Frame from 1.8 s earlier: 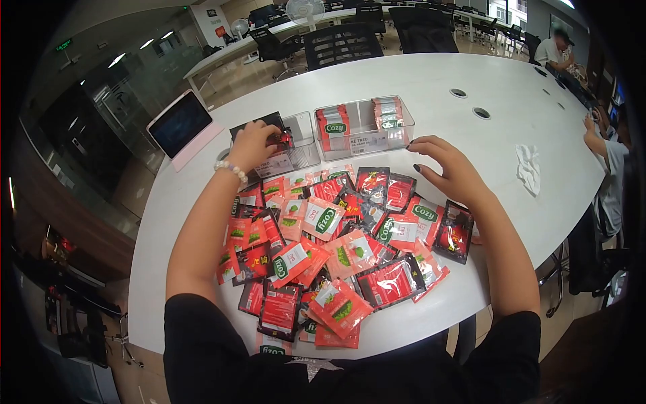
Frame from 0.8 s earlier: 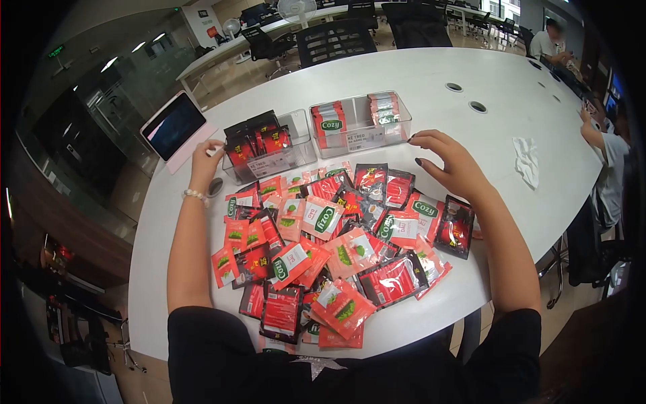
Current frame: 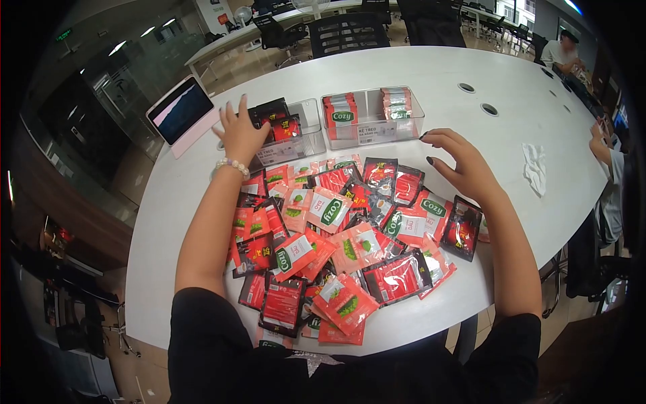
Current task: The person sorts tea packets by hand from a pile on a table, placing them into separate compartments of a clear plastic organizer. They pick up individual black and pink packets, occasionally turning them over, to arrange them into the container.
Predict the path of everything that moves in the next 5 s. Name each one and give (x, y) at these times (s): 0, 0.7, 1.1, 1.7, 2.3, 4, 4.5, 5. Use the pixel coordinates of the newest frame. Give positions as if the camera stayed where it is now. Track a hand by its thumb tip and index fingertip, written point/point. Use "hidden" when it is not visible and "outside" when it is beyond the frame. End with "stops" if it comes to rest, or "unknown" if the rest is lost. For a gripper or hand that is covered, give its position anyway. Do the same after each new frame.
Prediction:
black and red packet: (286, 129) (291, 128) (265, 109) (279, 127) (279, 127) hidden hidden hidden
black and red packet: (336, 180) (336, 180) (336, 180) (336, 180) (336, 180) (276, 116) (291, 120) (304, 125)
left hand: (257, 122)/(240, 94) (292, 124)/(289, 112) (256, 103)/(257, 94) (246, 147)/(250, 133) (277, 142)/(278, 126) (269, 121)/(264, 124) (277, 120)/(288, 98) (290, 125)/(312, 123)

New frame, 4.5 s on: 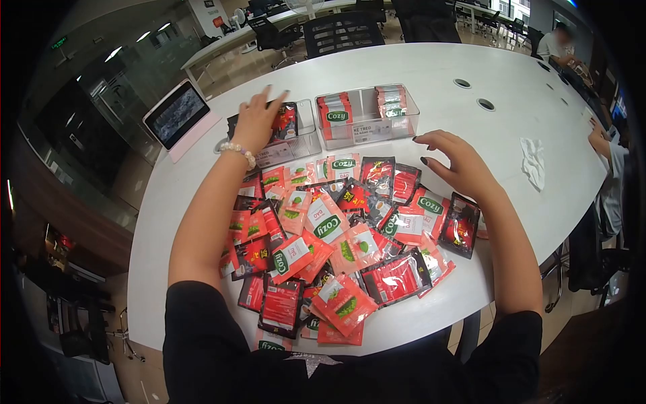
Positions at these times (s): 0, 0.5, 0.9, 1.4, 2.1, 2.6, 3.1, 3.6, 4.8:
black and red packet: (286, 121) (299, 126) (303, 126) (282, 127) (272, 129) (274, 128) (274, 128) (274, 126) (274, 132)
left hand: (272, 122)/(282, 99) (285, 127)/(306, 124) (299, 134)/(304, 120) (289, 117)/(286, 111) (262, 140)/(262, 119) (278, 127)/(276, 111) (269, 141)/(267, 120) (270, 140)/(267, 119) (377, 174)/(372, 161)

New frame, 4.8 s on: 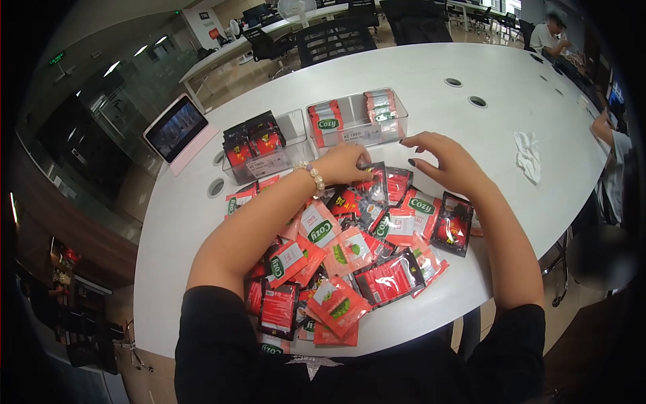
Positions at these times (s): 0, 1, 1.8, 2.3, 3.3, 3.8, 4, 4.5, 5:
black and red packet: (371, 182) (270, 131) hidden hidden hidden hidden hidden hidden hidden
black and red packet: (345, 202) (345, 202) (336, 157) (266, 133) hidden hidden hidden hidden hidden
black and red packet: (322, 195) (322, 195) (322, 195) (322, 195) (303, 150) (240, 152) (243, 149) (237, 157) (237, 157)
black and red packet: (369, 214) (369, 214) (369, 214) (369, 214) (369, 214) (369, 214) (369, 214) (362, 215) (375, 171)
left hand: (369, 178)/(363, 165) (267, 131)/(265, 118) (312, 148)/(311, 135) (260, 143)/(260, 134) (283, 150)/(282, 142) (240, 157)/(244, 153) (241, 153)/(243, 139) (359, 221)/(360, 207) (364, 191)/(358, 185)
right hand: (418, 165)/(406, 144) (417, 164)/(407, 144) (422, 162)/(408, 142) (420, 164)/(406, 144) (417, 164)/(406, 144) (419, 167)/(405, 146) (421, 166)/(407, 146) (417, 167)/(405, 147) (397, 172)/(384, 158)

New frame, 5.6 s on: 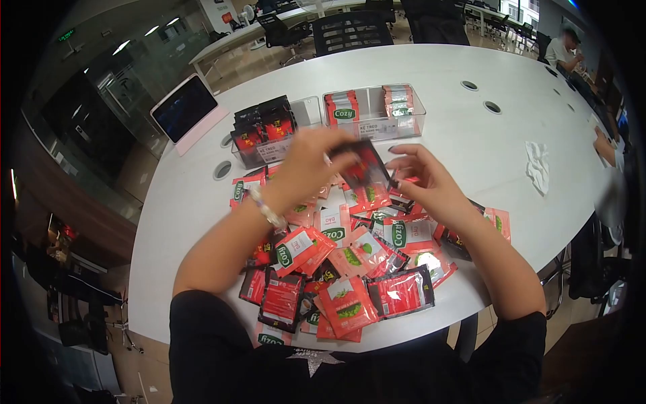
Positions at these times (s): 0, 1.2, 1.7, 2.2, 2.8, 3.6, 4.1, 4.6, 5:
black and red packet: (361, 168) (248, 138) stops
pink Cozy tea packet: (367, 198) (354, 195) (360, 92) (358, 112) (348, 110) (338, 112) stops
pink Cozy tea packet: (353, 167) (353, 167) (353, 167) (353, 167) (353, 167) (352, 161) (397, 93) (386, 108) (379, 107)
left hand: (355, 162)/(354, 144) (208, 137)/(203, 126) (217, 145)/(214, 138) (225, 144)/(223, 137) stops
right hand: (397, 183)/(392, 153) (369, 208)/(348, 185) (371, 93)/(367, 89) (361, 122)/(367, 114) (350, 124)/(361, 108) (358, 178)/(348, 151) (401, 88)/(398, 81) (400, 115)/(373, 114) (392, 112)/(380, 116)

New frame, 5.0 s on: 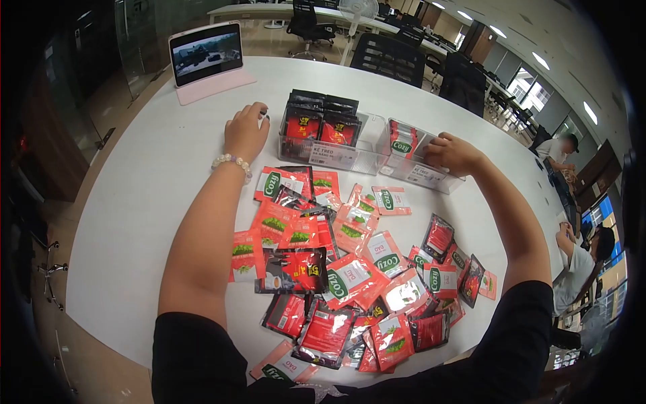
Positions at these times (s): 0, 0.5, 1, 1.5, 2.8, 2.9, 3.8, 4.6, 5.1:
pink Cozy tea packet: (432, 157) (441, 158) (445, 161) (446, 158) hidden hidden hidden hidden hidden
pink Cozy tea packet: (391, 200) (391, 200) (391, 200) (388, 197) (445, 158) (445, 158) (440, 154) stops
right hand: (442, 166)/(430, 165) (443, 156)/(436, 146) (439, 165)/(435, 159) (394, 217)/(378, 194) (454, 159)/(453, 155) (453, 157)/(453, 154) (440, 157)/(440, 153) (439, 162)/(436, 166) (444, 155)/(442, 152)

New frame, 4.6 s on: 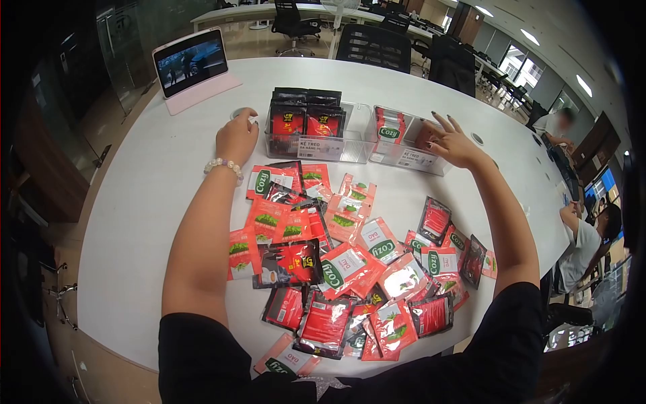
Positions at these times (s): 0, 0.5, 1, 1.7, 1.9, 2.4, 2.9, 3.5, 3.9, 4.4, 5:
pink Cozy tea packet: (429, 137) (429, 138) (440, 144) (440, 144) (440, 144) hidden hidden hidden hidden hidden hidden
pink Cozy tea packet: (357, 191) (357, 191) (354, 187) (359, 195) (363, 198) (441, 133) (434, 143) (436, 144) hidden hidden hidden
pink Cozy tea packet: (348, 208) (348, 208) (348, 208) (348, 208) (348, 208) (348, 208) (348, 208) (354, 208) (441, 133) (441, 144) (440, 146)
right hand: (429, 144)/(427, 149) (433, 136)/(432, 134) (366, 195)/(361, 177) (379, 215)/(355, 196) (373, 207)/(355, 193) (454, 127)/(445, 120) (433, 139)/(432, 126) (379, 195)/(373, 189) (451, 125)/(450, 118) (450, 147)/(454, 140) (464, 232)/(467, 227)

